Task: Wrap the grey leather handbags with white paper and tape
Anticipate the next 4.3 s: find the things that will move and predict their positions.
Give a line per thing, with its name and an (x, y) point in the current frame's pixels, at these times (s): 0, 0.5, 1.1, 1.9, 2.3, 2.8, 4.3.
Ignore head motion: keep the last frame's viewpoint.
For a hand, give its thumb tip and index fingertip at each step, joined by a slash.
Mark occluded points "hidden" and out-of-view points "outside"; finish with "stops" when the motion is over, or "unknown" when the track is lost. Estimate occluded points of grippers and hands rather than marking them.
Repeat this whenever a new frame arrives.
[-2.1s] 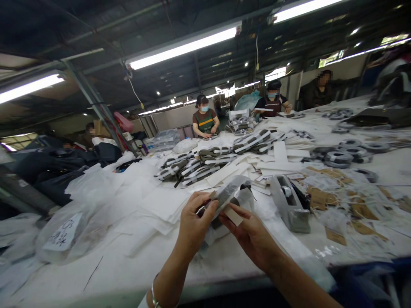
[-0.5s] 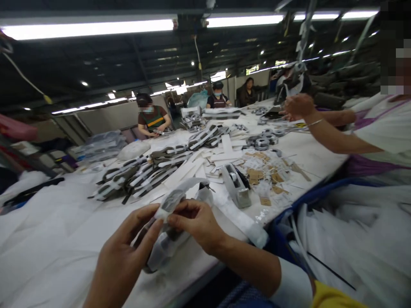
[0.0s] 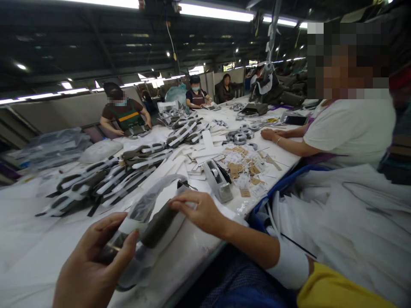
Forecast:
small white paper strip: (131, 228) (129, 222) (129, 221) (134, 223) (143, 223) stops
left hand: (135, 232)/(122, 218) (135, 225)/(119, 217) (132, 222)/(118, 214) (137, 231)/(129, 219) (142, 232)/(136, 220) (142, 233)/(134, 221) (146, 243)/(103, 229)
right hand: (177, 204)/(173, 202) (220, 177)/(220, 181) (227, 198)/(229, 200) (139, 227)/(147, 230) (149, 224)/(151, 213) (151, 220)/(151, 211) (141, 203)/(148, 187)

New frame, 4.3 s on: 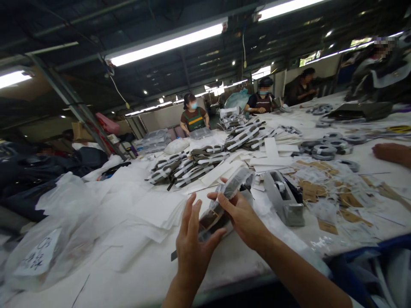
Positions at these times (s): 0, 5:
left hand: (217, 224)/(197, 200) (244, 191)/(245, 194)
right hand: (220, 191)/(220, 180) (386, 195)/(378, 192)

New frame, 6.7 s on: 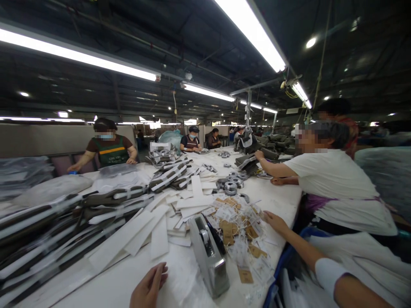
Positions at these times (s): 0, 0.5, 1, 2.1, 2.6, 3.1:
grey leather handbag with gold clasp: (248, 163) (248, 163) (182, 184) hidden hidden hidden
right hand: (263, 213)/(261, 213) (244, 177)/(252, 177) (206, 171)/(205, 172) (118, 146)/(94, 182) (64, 249)/(102, 239) outside/(163, 281)

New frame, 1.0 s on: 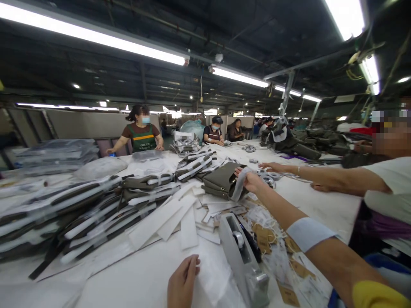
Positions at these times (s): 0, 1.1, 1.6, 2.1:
right hand: (240, 167)/(237, 168) (183, 133)/(166, 186) (118, 241)/(146, 230) outside/(203, 283)

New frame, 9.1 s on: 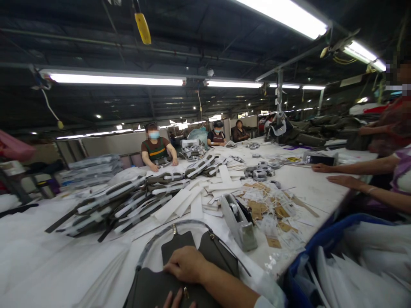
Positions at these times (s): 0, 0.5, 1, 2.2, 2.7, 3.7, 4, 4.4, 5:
grey leather handbag with gold clasp: (183, 281) (181, 280) (177, 305) (179, 299) (181, 290) (181, 298) (181, 297) (181, 294) hidden
right hand: (164, 270)/(166, 272) (164, 270)/(166, 271) (163, 276)/(163, 275) (163, 275)/(164, 277) (163, 276)/(162, 276) (163, 275)/(164, 279) (158, 270)/(157, 273) (47, 303)/(60, 275) (58, 280)/(54, 283)

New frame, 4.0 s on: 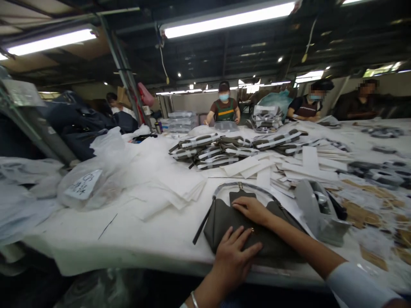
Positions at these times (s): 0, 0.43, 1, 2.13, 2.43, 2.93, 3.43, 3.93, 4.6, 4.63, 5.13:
white wrapping paper sheet: hidden hidden (172, 186) (254, 211) (254, 211) (254, 211) (254, 211) (247, 208) (246, 218) (246, 218) (246, 229)
right hand: (234, 203)/(231, 205) (178, 185)/(180, 176) (179, 177)/(176, 178) (360, 179)/(325, 184) outside/(377, 193) outside outside (253, 226)/(243, 208) (267, 247)/(248, 232) (265, 241)/(248, 228) (269, 245)/(251, 225)

